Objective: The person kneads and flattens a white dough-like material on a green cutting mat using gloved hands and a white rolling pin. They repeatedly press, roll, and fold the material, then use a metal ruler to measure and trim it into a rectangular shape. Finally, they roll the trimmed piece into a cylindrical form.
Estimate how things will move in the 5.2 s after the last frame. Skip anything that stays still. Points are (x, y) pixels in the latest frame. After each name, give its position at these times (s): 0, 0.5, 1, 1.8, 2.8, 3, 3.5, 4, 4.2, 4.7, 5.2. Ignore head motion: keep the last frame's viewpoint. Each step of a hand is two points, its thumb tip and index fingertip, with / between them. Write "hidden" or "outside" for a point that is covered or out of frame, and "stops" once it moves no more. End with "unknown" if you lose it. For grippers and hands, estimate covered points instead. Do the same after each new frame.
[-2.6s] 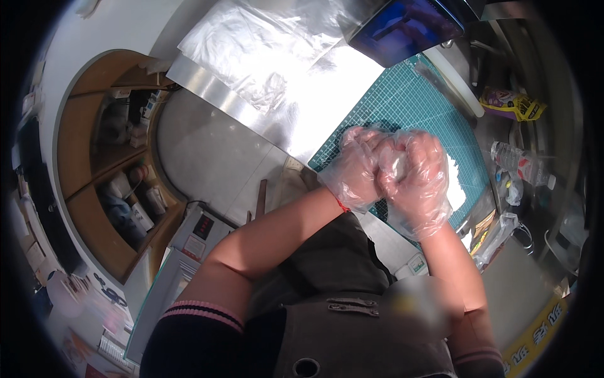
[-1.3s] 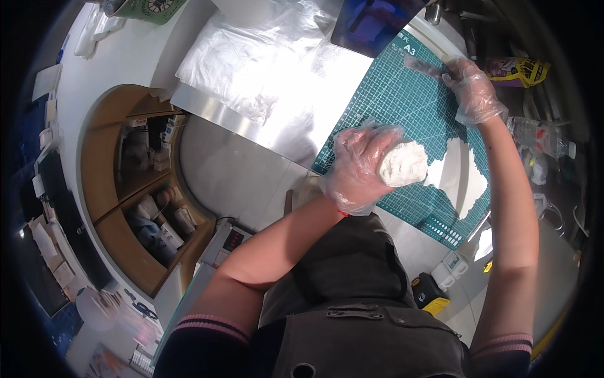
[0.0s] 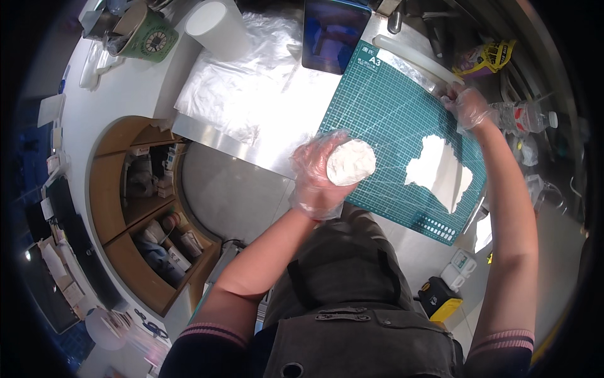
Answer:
white dough block: (350, 163) (343, 151) (329, 145) (352, 154) stops
metal ruler: (415, 74) (420, 109) (426, 180) (401, 178) (398, 176) (399, 176) (419, 121) (415, 127) (407, 170) (397, 174) (395, 175)
left hand: (359, 174)/(344, 136) (343, 164)/(319, 130) (323, 169)/(300, 146) (388, 184)/(384, 181) (384, 183)/(382, 180) (387, 185)/(384, 182) (376, 204)/(374, 203) (370, 208)/(369, 203) (386, 201)/(381, 201) (380, 201)/(378, 203) (375, 201)/(375, 203)
right hand: (450, 100)/(453, 96) (438, 165)/(438, 158) (404, 223)/(407, 216) (374, 217)/(382, 216) (371, 215)/(380, 216) (373, 215)/(381, 218) (441, 146)/(440, 145) (421, 169)/(421, 168) (390, 205)/(393, 204) (372, 210)/(372, 209) (374, 210)/(375, 210)

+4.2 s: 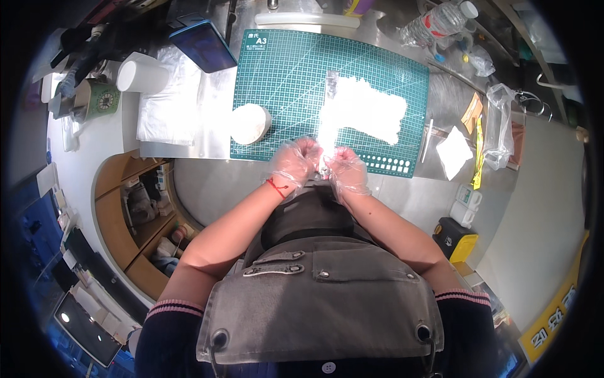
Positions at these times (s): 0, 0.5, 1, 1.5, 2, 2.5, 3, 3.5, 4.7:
metal ruler: (328, 118) (322, 125) (321, 127) (322, 126) (319, 125) (304, 111) (305, 97) (341, 59) (363, 114)
left hand: (320, 152)/(318, 153) (317, 154)/(316, 156) (314, 155)/(314, 157) (315, 155)/(312, 159) (314, 153)/(310, 162) (308, 140)/(304, 146) (309, 131)/(307, 134) (355, 67)/(352, 72) (319, 109)/(320, 99)
right hand: (327, 154)/(330, 153) (314, 165)/(315, 163) (314, 164)/(317, 163) (324, 167)/(327, 159) (340, 145)/(333, 122) (349, 173)/(343, 161) (401, 134)/(405, 124) (423, 130)/(434, 126) (401, 126)/(400, 124)

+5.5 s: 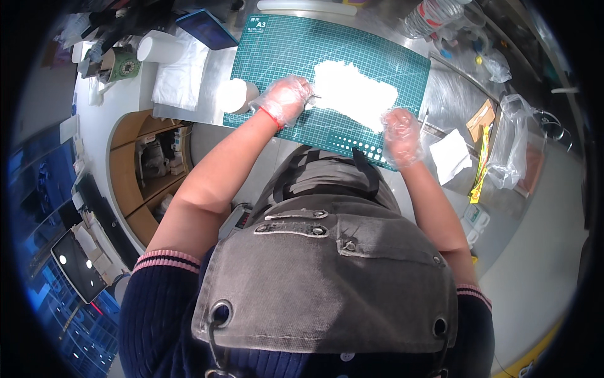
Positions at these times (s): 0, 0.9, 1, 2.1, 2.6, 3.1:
metal ruler: (349, 108) (356, 108) (356, 109) (415, 118) (420, 125) (414, 130)
left hand: (310, 91)/(308, 94) (330, 101)/(332, 99) (331, 100)/(333, 99) (316, 117)/(316, 102) (327, 116)/(326, 107) (338, 132)/(334, 123)
right hand: (386, 119)/(388, 122) (376, 120)/(374, 114) (377, 120)/(374, 114) (419, 155)/(419, 155) (422, 161)/(420, 162) (416, 165)/(415, 165)

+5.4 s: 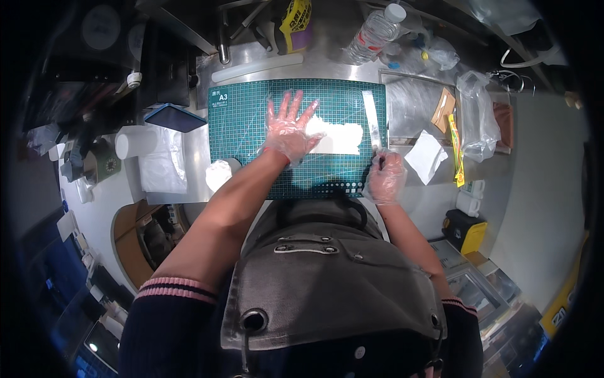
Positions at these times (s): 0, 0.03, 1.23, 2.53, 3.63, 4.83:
white dough block: (222, 173) (222, 173) (238, 163) (268, 219) (258, 195) (227, 176)
left hand: (318, 135)/(314, 102) (319, 136)/(314, 102) (261, 171)/(251, 155) (271, 205)/(285, 198) (244, 176)/(267, 162) (223, 182)/(228, 155)
right hand: (378, 163)/(381, 156) (377, 163)/(380, 155) (223, 170)/(235, 152) (235, 197)/(255, 204) (231, 177)/(252, 177) (279, 117)/(276, 108)

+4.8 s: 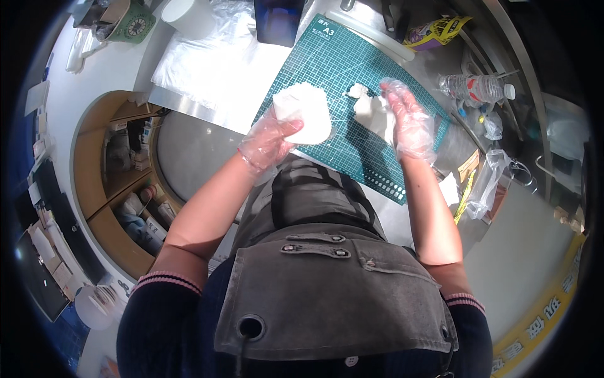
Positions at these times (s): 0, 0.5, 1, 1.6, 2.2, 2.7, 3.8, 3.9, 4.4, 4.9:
white dough block: (303, 113) (363, 134) (349, 187) (345, 179) (352, 152) (381, 138) (410, 147) (417, 149) (414, 142) (382, 151)
small white dough piece: hidden hidden hidden hidden (372, 105) (396, 111) stops
left hand: (300, 117)/(305, 92) (360, 167)/(360, 99) (370, 188)/(365, 175) (358, 169)/(354, 164) (350, 96)/(344, 112) (349, 64)/(348, 72) (399, 183)/(431, 132) (404, 178)/(432, 137) (426, 160)/(418, 138) (395, 161)/(384, 149)
right hand: (388, 93)/(383, 83) (345, 167)/(364, 110) (333, 214)/(348, 164) (334, 203)/(349, 167) (345, 175)/(357, 144) (367, 151)/(389, 129) (386, 159)/(426, 128) (385, 163)/(418, 126) (387, 163)/(394, 135) (359, 172)/(364, 145)

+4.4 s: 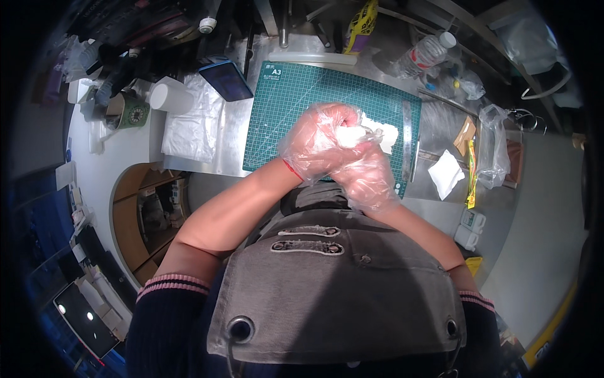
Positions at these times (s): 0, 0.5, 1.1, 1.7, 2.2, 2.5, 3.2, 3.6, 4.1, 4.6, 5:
white dough block: (351, 137) (334, 156) (336, 152) (347, 131) (357, 132) (350, 145) (347, 165) (358, 145) (372, 146) (357, 170) (352, 193)
left hand: (367, 149)/(352, 132) (347, 160)/(336, 154) (327, 130)/(329, 141) (311, 88)/(318, 97) (351, 130)/(343, 137) (336, 145)/(323, 154) (332, 170)/(322, 171) (313, 131)/(327, 130) (326, 124)/(321, 117) (336, 167)/(360, 143) (327, 196)/(346, 162)
right hand: (334, 165)/(335, 139) (319, 180)/(321, 157) (323, 171)/(325, 144) (333, 147)/(348, 124) (343, 150)/(364, 117) (345, 161)/(356, 120) (344, 174)/(353, 137) (352, 164)/(361, 113) (359, 167)/(378, 126) (351, 186)/(353, 140) (346, 202)/(348, 162)

